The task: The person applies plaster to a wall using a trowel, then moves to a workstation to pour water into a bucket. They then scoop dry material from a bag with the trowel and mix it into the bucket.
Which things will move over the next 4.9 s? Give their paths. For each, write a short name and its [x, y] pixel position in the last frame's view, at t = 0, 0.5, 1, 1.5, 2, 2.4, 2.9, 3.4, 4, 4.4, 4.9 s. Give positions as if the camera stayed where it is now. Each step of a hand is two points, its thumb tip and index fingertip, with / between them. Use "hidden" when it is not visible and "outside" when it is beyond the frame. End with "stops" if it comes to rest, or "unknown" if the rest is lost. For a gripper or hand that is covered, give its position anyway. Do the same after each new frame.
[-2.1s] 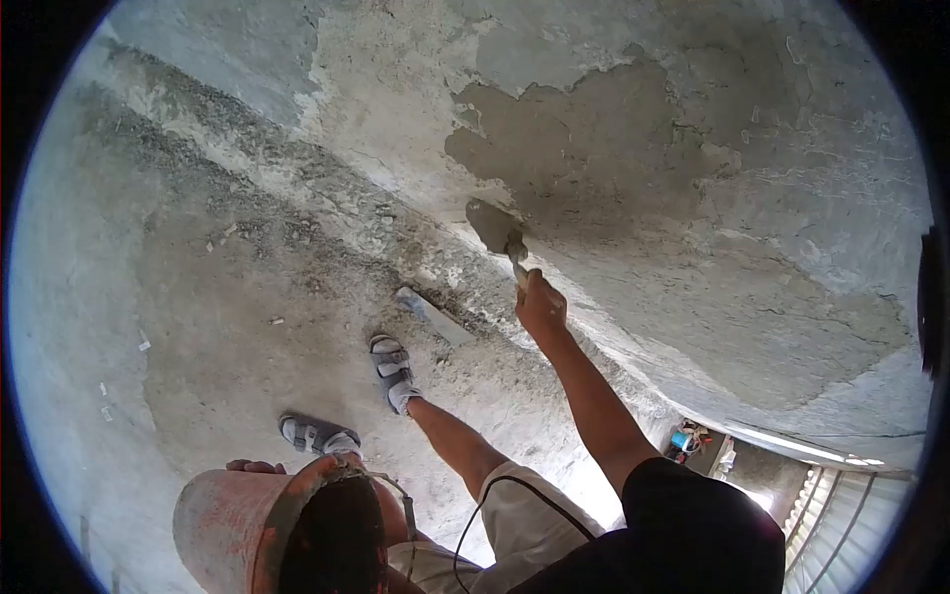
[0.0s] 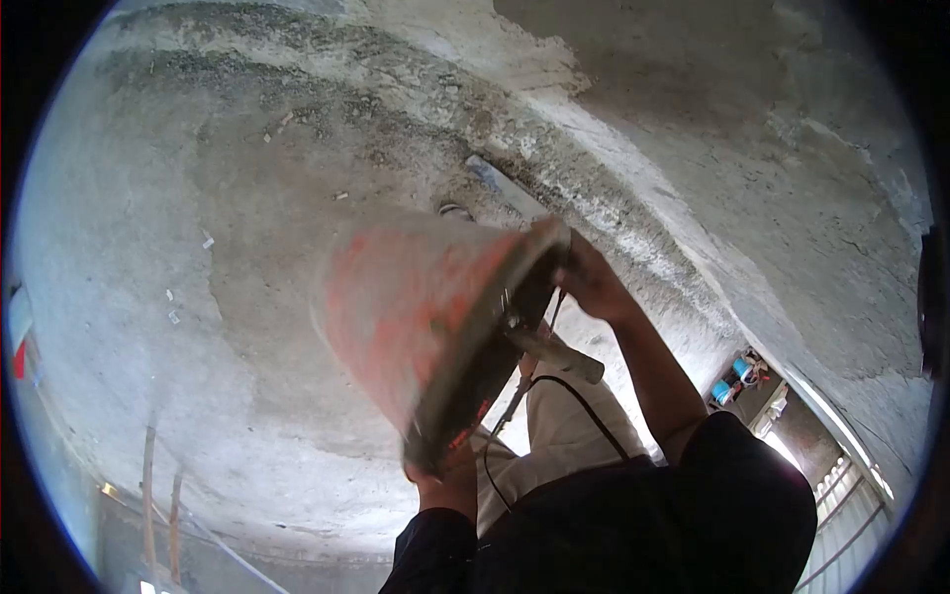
orange mortar bucket: [438, 334] [430, 225] [388, 252] [361, 261] [356, 296] [343, 244] [343, 246] [331, 260] [342, 253] stops
pointed trowel with wooden handle: hidden [468, 267] [421, 254] [363, 233] [352, 228] [343, 224] [341, 225] [327, 238] [341, 229] [334, 232] [341, 228]
long rectangular plastering float: [508, 187] [508, 187] [508, 187] [500, 186] [505, 228] [475, 61] outside [451, 17] [480, 22] outside outside
right hand: [550, 277]/[538, 230] [513, 219]/[519, 213] [467, 202]/[469, 197] [522, 207]/[534, 186] [488, 226]/[502, 213] [504, 127]/[533, 103] outside [470, 51]/[485, 29] [485, 63]/[504, 48] [523, 33]/[561, 32] [435, 36]/[457, 15]

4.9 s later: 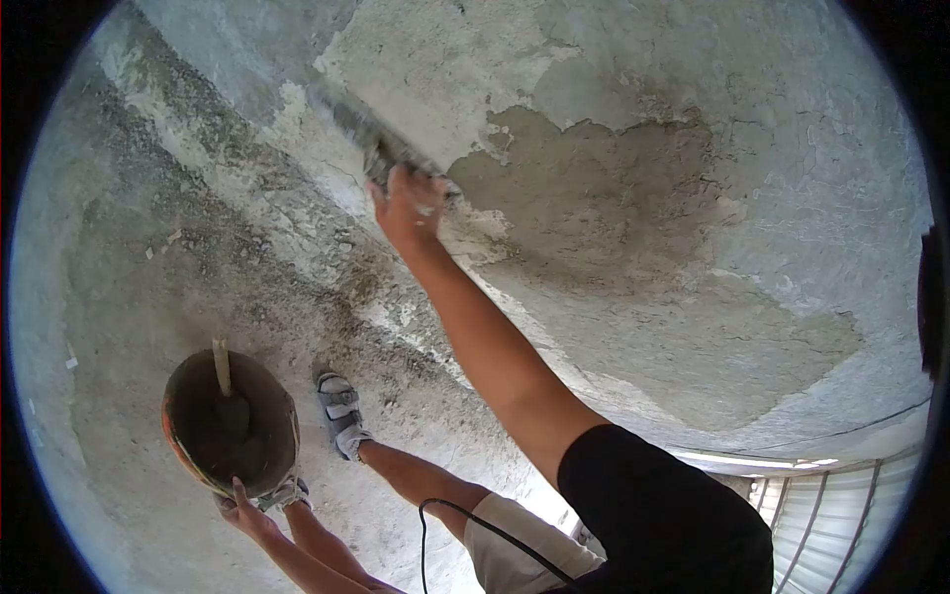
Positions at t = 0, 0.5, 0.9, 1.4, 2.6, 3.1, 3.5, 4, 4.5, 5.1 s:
orange mortar bucket: [230, 423] [225, 438] [236, 430] [234, 430] [248, 419] [252, 419] [248, 421] [237, 509] hidden hidden
pointed trowel with wooden handle: [227, 395] [219, 413] [233, 401] [230, 405] [246, 395] [250, 397] [249, 397] [237, 458] outside hidden
long rectangular plastering float: [386, 144] [660, 93] [416, 182] [663, 136] [425, 334] [653, 159] [374, 272] [342, 341] stops
left hand: [235, 481]/[220, 474] [235, 488]/[223, 482] [240, 483]/[227, 477] [238, 479]/[223, 475] [246, 470]/[230, 465] [251, 469]/[235, 463] [248, 473]/[231, 467] [250, 589]/[228, 575] unknown
right hand: [372, 187]/[400, 167] [629, 176]/[665, 175] [413, 227]/[438, 218] [636, 211]/[659, 218] [467, 358]/[484, 349] [628, 229]/[658, 235] [408, 291]/[415, 268] [429, 338]/[429, 323] [772, 476]/[801, 468] unknown

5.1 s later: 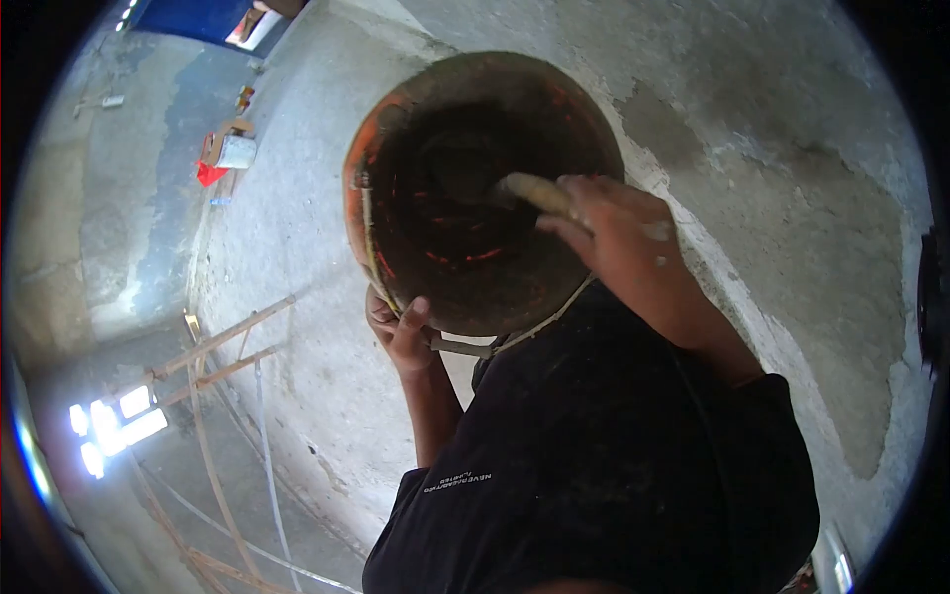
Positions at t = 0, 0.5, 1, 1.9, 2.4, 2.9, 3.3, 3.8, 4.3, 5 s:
orange mortar bucket: [482, 196] [530, 215] [539, 228] [550, 228] [549, 212] [524, 204] [506, 191] [526, 173] [557, 147] [558, 183]
pointed trowel with wooden handle: [505, 186] [560, 220] [585, 210] [611, 184] [575, 247] [528, 217] [568, 233] [554, 241] [607, 192] [677, 155]
left hand: [415, 303]/[400, 274] [457, 308]/[445, 282] [462, 324]/[451, 288] [495, 324]/[480, 325] [518, 328]/[493, 334] [470, 313]/[450, 283] [434, 261]/[419, 256] [473, 214]/[459, 217] [545, 180]/[537, 181] [546, 209]/[541, 209]
right hand: [572, 212]/[571, 183] [591, 255]/[588, 220] [620, 249]/[615, 209] [659, 222]/[641, 183] [599, 283]/[599, 271] [585, 233]/[585, 247] [654, 280]/[630, 263] [590, 306]/[583, 289] [618, 236]/[614, 236] [668, 196]/[681, 185]

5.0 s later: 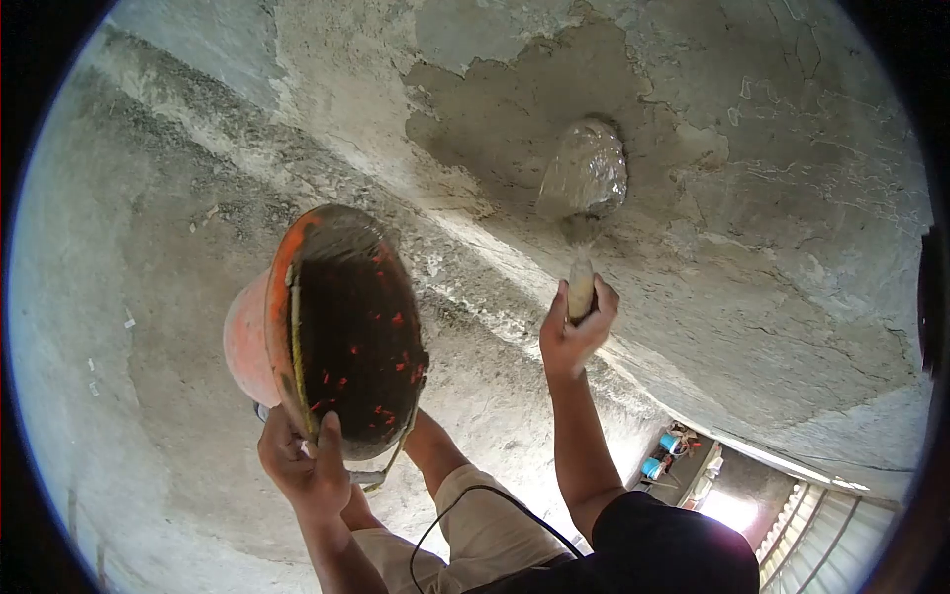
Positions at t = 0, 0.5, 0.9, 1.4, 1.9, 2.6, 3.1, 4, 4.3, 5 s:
orange mortar bucket: [330, 330] [293, 357] [295, 359] [283, 368] [283, 370] [282, 370] [274, 377] [278, 382] stops
pointed trowel with wooden handle: [582, 208] [567, 217] [569, 205] [610, 197] [532, 226] [570, 198] [528, 231] [497, 234] [503, 255] [588, 246]
left hand: [333, 417]/[321, 420] [281, 443]/[271, 442] [282, 449]/[273, 443] [276, 451]/[269, 450] [278, 453]/[275, 462] [281, 449]/[274, 450] [270, 452]/[270, 460] [277, 457]/[274, 467] [277, 460]/[270, 459] [273, 460]/[270, 470]
right hand: [563, 289]/[599, 275] [550, 295]/[573, 284] [555, 287]/[575, 273] [587, 276]/[609, 265] [539, 307]/[553, 285] [555, 279]/[572, 263] [533, 310]/[548, 290] [510, 302]/[522, 287] [516, 324]/[529, 306] [576, 323]/[593, 314]

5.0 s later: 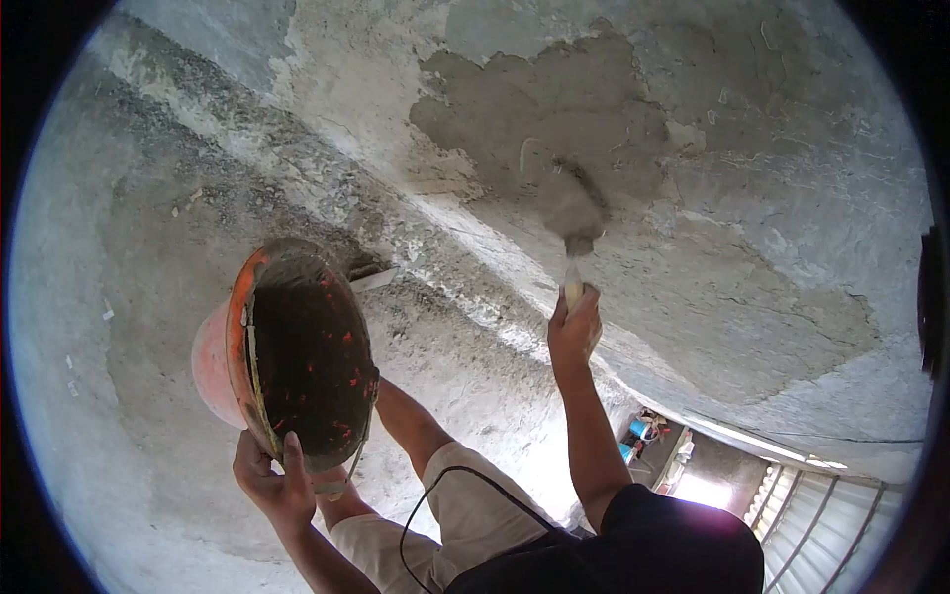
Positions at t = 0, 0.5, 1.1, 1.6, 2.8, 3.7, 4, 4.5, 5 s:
orange mortar bucket: [287, 355] [293, 371] [299, 367] [286, 365] [261, 364] [247, 374] [250, 368] [252, 353] [249, 356]
pointed trowel with wooden handle: [574, 226] [509, 241] [446, 213] [613, 181] [286, 352] [262, 351] [269, 346] [271, 330] [265, 334]
long rectangular plastering float: [371, 278] [371, 278] [371, 278] [371, 278] [342, 283] [346, 300] [528, 127] [466, 88] [386, 122]
left hand: [287, 433]/[283, 444] [289, 457]/[285, 461] [289, 457]/[280, 455] [279, 453]/[273, 466] [259, 420]/[255, 425] [251, 417]/[244, 414] [251, 403]/[245, 404] stops
right hand: [564, 295]/[579, 287] [523, 303]/[534, 290] [474, 260]/[480, 245] [590, 250]/[606, 240] [367, 266]/[368, 257] [359, 316]/[365, 295] [555, 205]/[620, 166] [467, 137]/[494, 108] [384, 178]/[397, 145]

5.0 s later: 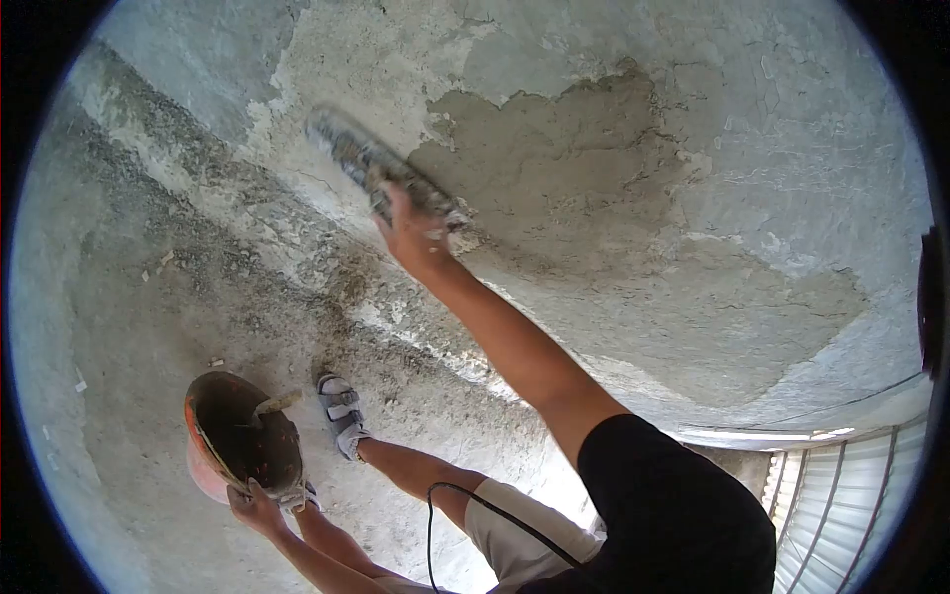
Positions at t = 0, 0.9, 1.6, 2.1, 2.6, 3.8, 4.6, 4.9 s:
orange mortar bucket: [243, 437] [239, 450] [243, 443] [239, 438] [243, 436] [502, 587] [705, 510] [686, 491]
pointed trowel with wooden handle: [258, 411] [253, 426] [261, 419] [257, 414] [262, 411] [542, 543] [703, 515] [686, 504]
long rectangular plastering float: [386, 171] [391, 187] [394, 222] [354, 372] [340, 319] hidden hidden hidden
left hand: [251, 482]/[248, 485] [250, 490]/[245, 493] [248, 485]/[246, 491] [245, 485]/[245, 489] [245, 487]/[238, 478] outside [708, 504]/[706, 506] [688, 492]/[687, 490]
right hand: [379, 233]/[391, 197] [391, 242]/[407, 213] [390, 261]/[404, 240] [364, 364]/[372, 361] [347, 312]/[358, 296] [576, 550]/[576, 538] [639, 486]/[630, 484] [562, 564]/[561, 560]

